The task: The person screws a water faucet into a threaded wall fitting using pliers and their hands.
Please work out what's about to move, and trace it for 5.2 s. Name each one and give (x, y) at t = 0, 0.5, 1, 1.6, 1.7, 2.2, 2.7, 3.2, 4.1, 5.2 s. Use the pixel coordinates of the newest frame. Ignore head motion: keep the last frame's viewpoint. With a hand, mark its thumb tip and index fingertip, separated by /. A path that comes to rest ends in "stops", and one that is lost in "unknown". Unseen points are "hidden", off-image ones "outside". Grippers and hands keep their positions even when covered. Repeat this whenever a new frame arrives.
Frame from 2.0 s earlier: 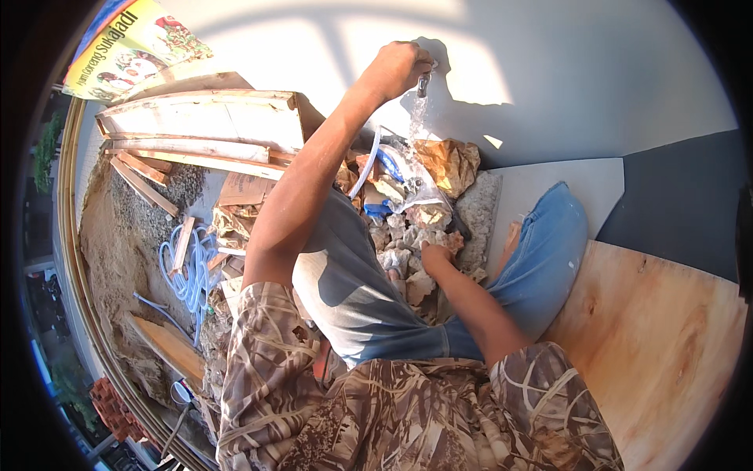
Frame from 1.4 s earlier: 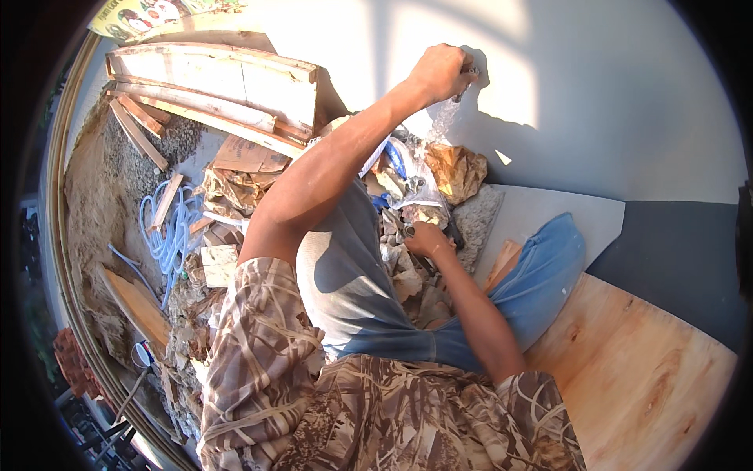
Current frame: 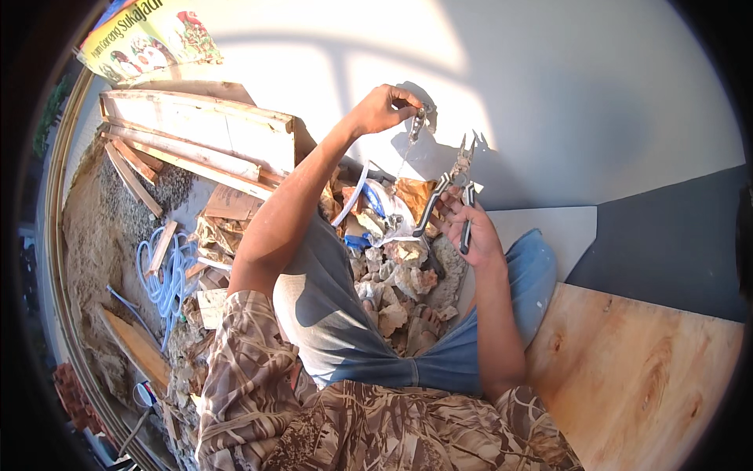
long-nose pliers with black and grey handles: (455, 186) (482, 174) (455, 176) (417, 150) (418, 149) (411, 151) (458, 157) (491, 153) (592, 114) (594, 134)
left hand: (416, 112)/(421, 108) (415, 106)/(422, 103) (412, 97)/(426, 97) (409, 90)/(420, 93) (408, 94)/(418, 96) (413, 110)/(415, 97) (408, 116)/(417, 113) (414, 127)/(417, 114) (407, 127)/(417, 116) (410, 113)/(411, 109)
right hand: (456, 215)/(453, 190) (480, 211)/(482, 183) (459, 220)/(460, 197) (432, 180)/(409, 153) (434, 177)/(409, 150) (427, 170)/(411, 148) (475, 199)/(467, 172) (501, 199)/(494, 175) (577, 146)/(585, 136) (601, 140)/(589, 132)

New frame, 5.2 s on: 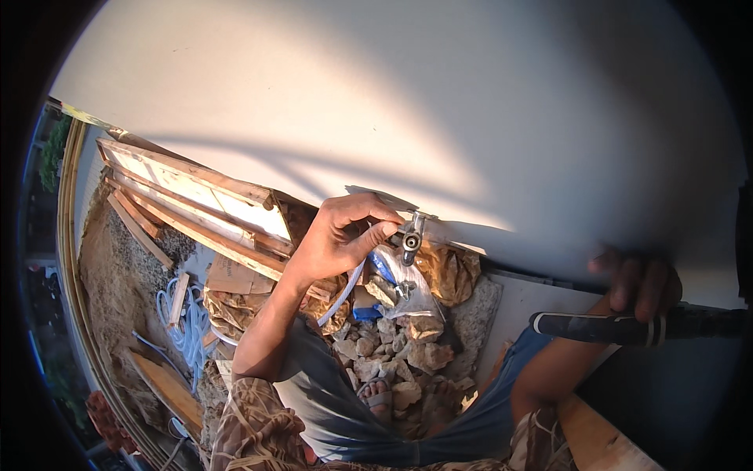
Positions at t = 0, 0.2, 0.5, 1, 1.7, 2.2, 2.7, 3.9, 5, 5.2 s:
long-nose pliers with black and grey handles: (659, 326) (659, 335) (661, 324) (630, 250) (401, 283) (403, 285) (411, 283) (389, 263) (369, 253) (368, 254)
chrome water faucet: (412, 239) (414, 240) (413, 243) (413, 229) (419, 218) (415, 224) (421, 219) (420, 211) (407, 215) (405, 213)
left hand: (396, 230)/(398, 221) (381, 213)/(383, 219) (376, 193)/(386, 213) (393, 229)/(411, 214) (398, 236)/(409, 208) (403, 245)/(408, 207) (403, 246)/(410, 207) (393, 252)/(398, 213) (383, 247)/(391, 208) (374, 244)/(385, 209)
right hand: (664, 330)/(653, 329) (659, 338)/(654, 332) (650, 341)/(653, 332) (612, 315)/(616, 295) (416, 304)/(387, 276) (418, 296)/(385, 278) (415, 294)/(390, 276) (378, 280)/(362, 255) (358, 253)/(343, 249) (357, 256)/(341, 252)

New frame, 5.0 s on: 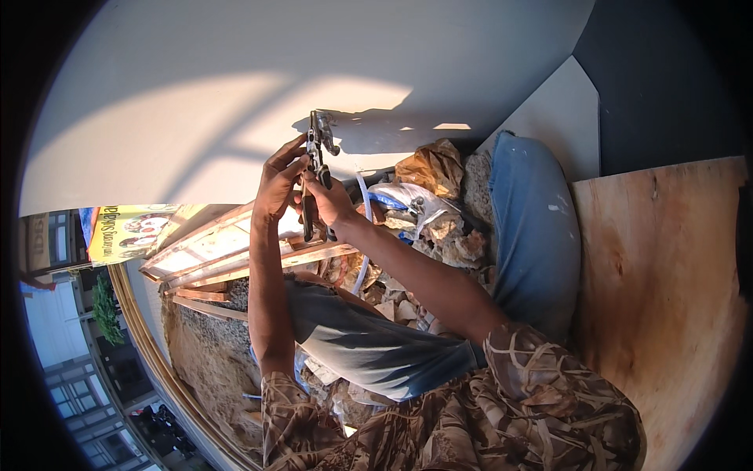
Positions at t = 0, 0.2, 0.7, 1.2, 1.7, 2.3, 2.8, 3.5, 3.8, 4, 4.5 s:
long-nose pliers with black and grey handles: (315, 171) (314, 171) (316, 172) (317, 173) (314, 173) (315, 173) (318, 172) (386, 280) (391, 302) stops
left hand: (308, 155)/(308, 134) (307, 159)/(307, 138) (306, 158)/(306, 137) (308, 156)/(307, 136) (307, 158)/(307, 136) (307, 158)/(307, 137) (309, 156)/(307, 135) (326, 152)/(339, 151) (335, 148)/(348, 150) (336, 144)/(346, 147) (335, 137)/(349, 142)
right hand: (303, 172)/(300, 180) (302, 174)/(299, 183) (301, 180)/(299, 191) (307, 180)/(305, 192) (302, 179)/(295, 191) (297, 178)/(300, 189) (305, 183)/(306, 194) (379, 296)/(388, 292) (397, 317)/(406, 310) (405, 316)/(400, 302) (414, 307)/(400, 300)

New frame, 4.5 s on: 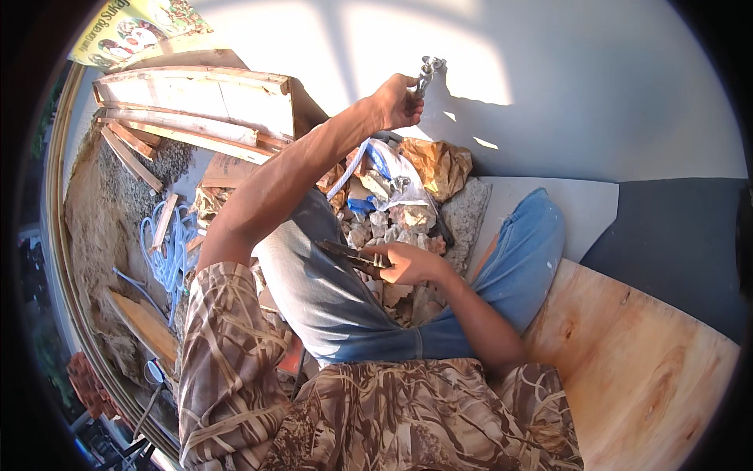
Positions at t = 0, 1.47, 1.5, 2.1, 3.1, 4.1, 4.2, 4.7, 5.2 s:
left hand: (414, 82)/(424, 96) (410, 70)/(415, 77) (411, 71)/(416, 78) (409, 78)/(414, 85) (377, 76)/(372, 70) (369, 75)/(367, 65) stops
right hand: (377, 272)/(362, 258) (372, 273)/(360, 252) (371, 274)/(360, 253) (373, 274)/(353, 253) (380, 273)/(357, 250) (384, 269)/(349, 233) stops

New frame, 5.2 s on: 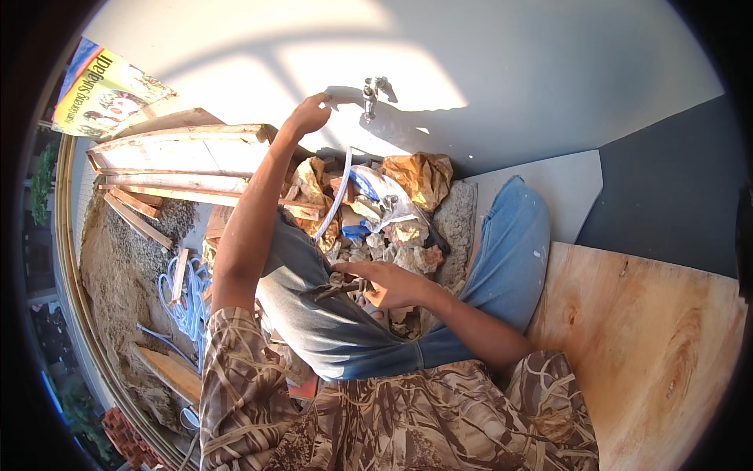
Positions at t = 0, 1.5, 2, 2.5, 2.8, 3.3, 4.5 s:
long-nose pliers with black and grey handles: (351, 285) (407, 217) (394, 214) (395, 213) (391, 214) (369, 261) (372, 261)
left hand: (327, 108)/(329, 97) (269, 238)/(263, 216) (349, 124)/(359, 122) (358, 119)/(365, 112) (365, 113)/(372, 110) (304, 99)/(303, 104) (264, 98)/(271, 92)
right hand: (371, 292)/(336, 264) (394, 238)/(391, 217) (387, 238)/(383, 222) (389, 243)/(383, 225) (390, 243)/(388, 229) (373, 270)/(377, 248) (414, 200)/(414, 194)

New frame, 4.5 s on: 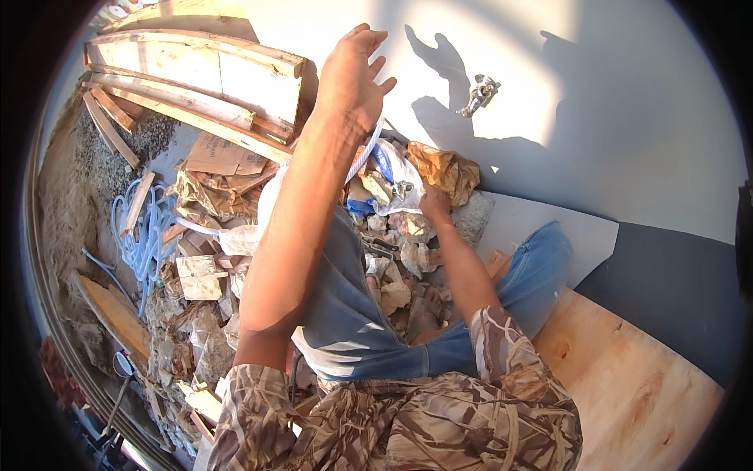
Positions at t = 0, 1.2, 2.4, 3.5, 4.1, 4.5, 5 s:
small metal ring nut: hidden (425, 167) (498, 158) (490, 78) (483, 89) stops
left hand: (378, 35)/(367, 31) (416, 59)/(419, 58) (494, 169)/(497, 150) (443, 65)/(446, 60) (424, 50)/(425, 46) (429, 50)/(428, 45) (431, 49)/(430, 45)
right hand: (424, 194)/(425, 188) (426, 172)/(421, 172) (507, 167)/(502, 148) (496, 87)/(494, 70) (495, 96)/(480, 82) (492, 96)/(482, 83) (486, 101)/(486, 88)

